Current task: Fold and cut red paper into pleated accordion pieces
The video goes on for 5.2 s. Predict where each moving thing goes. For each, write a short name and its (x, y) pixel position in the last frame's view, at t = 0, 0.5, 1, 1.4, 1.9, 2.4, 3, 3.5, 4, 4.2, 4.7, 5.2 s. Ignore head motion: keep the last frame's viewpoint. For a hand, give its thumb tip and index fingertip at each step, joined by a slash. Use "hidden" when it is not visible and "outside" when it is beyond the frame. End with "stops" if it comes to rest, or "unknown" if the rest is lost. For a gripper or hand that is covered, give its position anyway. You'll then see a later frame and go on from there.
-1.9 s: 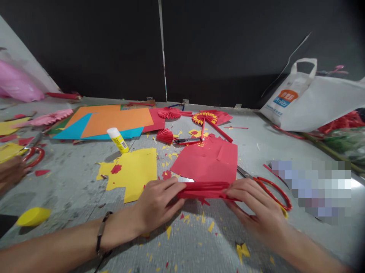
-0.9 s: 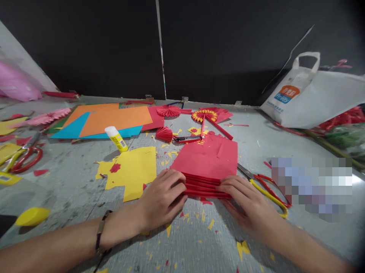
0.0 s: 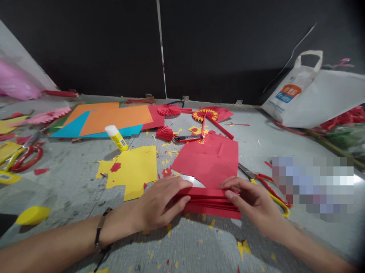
red accordion-pleated paper sheet: (206, 202) (204, 194) (202, 194) (203, 203) (206, 208) (204, 202) (204, 215) (204, 226) (202, 230) (203, 230) (204, 220) (203, 222)
left hand: (186, 197)/(193, 190) (181, 184)/(187, 179) (181, 180)/(186, 178) (184, 191)/(191, 191) (191, 210)/(196, 201) (187, 199)/(194, 199) (189, 213)/(201, 214) (194, 214)/(200, 223) (201, 224)/(203, 222) (201, 228)/(204, 228) (200, 221)/(199, 216) (197, 219)/(206, 223)
right hand: (225, 192)/(221, 192) (221, 200)/(221, 183) (222, 203)/(221, 174) (224, 193)/(220, 191) (230, 192)/(223, 194) (226, 196)/(219, 196) (224, 215)/(209, 212) (214, 213)/(208, 218) (214, 222)/(206, 231) (212, 223)/(211, 216) (223, 206)/(220, 207) (219, 206)/(212, 205)

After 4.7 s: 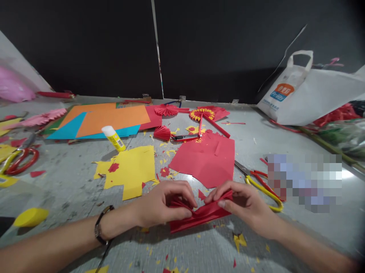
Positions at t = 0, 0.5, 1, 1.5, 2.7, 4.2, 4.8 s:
left hand: (196, 216)/(196, 212) (194, 214)/(202, 218) (191, 200)/(199, 203) (198, 219)/(206, 204) (198, 205)/(198, 181) (201, 227)/(208, 214) (199, 221)/(207, 213)
right hand: (218, 201)/(215, 202) (214, 201)/(208, 201) (214, 210)/(215, 193) (214, 205)/(215, 194) (212, 222)/(203, 219) (213, 235)/(193, 218) (212, 213)/(210, 195)

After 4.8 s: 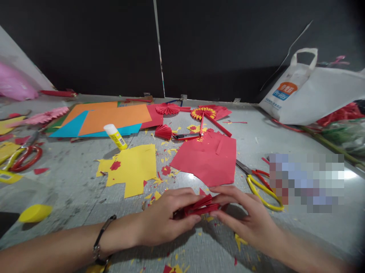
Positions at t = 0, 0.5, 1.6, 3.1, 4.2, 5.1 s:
left hand: (200, 219)/(209, 211) (199, 214)/(211, 198) (195, 220)/(214, 197) (198, 214)/(208, 211) (199, 218)/(204, 220) (197, 219)/(207, 214)
right hand: (214, 211)/(212, 193) (213, 212)/(215, 200) (217, 210)/(212, 200) (218, 207)/(217, 200) (218, 216)/(219, 206) (216, 222)/(216, 205)

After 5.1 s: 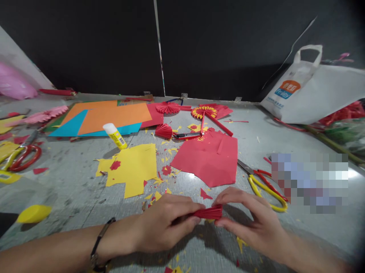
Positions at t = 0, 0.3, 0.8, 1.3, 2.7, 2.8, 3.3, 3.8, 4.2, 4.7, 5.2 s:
red accordion-pleated paper sheet: (205, 214) (206, 213) (205, 217) (206, 209) (203, 221) (204, 219) (203, 213) (204, 199) (203, 205) (202, 187) (206, 211)
left hand: (198, 221)/(209, 216) (197, 222)/(207, 219) (201, 225)/(208, 220) (197, 217)/(203, 220) (204, 230)/(192, 234) (204, 230)/(191, 233) (203, 223)/(195, 226) (199, 208)/(202, 206) (203, 215)/(198, 213) (198, 193)/(194, 199) (204, 219)/(201, 219)
right hand: (218, 224)/(219, 207) (217, 221)/(218, 211) (220, 219)/(222, 217) (217, 213)/(212, 195) (214, 223)/(210, 220) (216, 222)/(210, 218) (217, 217)/(211, 207) (214, 210)/(210, 195) (212, 214)/(212, 211) (227, 188)/(229, 191) (216, 212)/(211, 195)

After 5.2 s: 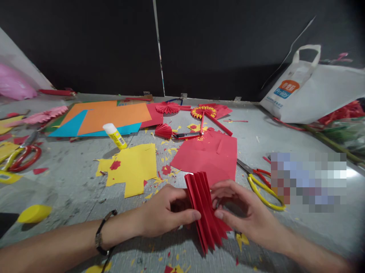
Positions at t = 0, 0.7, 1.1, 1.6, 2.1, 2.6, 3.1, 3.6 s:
red accordion-pleated paper sheet: (205, 210) (199, 195) stops
left hand: (204, 218)/(200, 218) outside outside outside/(214, 262) (196, 250)/(221, 249) (199, 244)/(222, 245) (197, 241)/(214, 243) (197, 246)/(207, 250)
right hand: (215, 210)/(210, 193) (160, 194)/(153, 186) (127, 211)/(137, 181) (126, 207)/(131, 179) (127, 206)/(135, 177) stops

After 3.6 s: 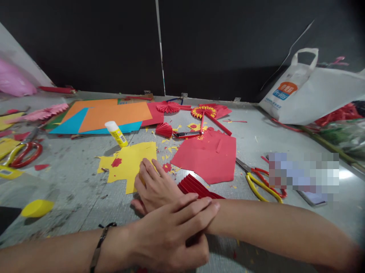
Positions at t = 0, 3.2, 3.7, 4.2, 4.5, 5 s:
red accordion-pleated paper sheet: (200, 191) (200, 191) (200, 191) (200, 191) (208, 204) (212, 199)
left hand: (197, 238)/(207, 242) (190, 207)/(200, 217) (185, 217)/(201, 211) (197, 221)/(200, 211) (201, 227)/(202, 213) (201, 222)/(203, 218)

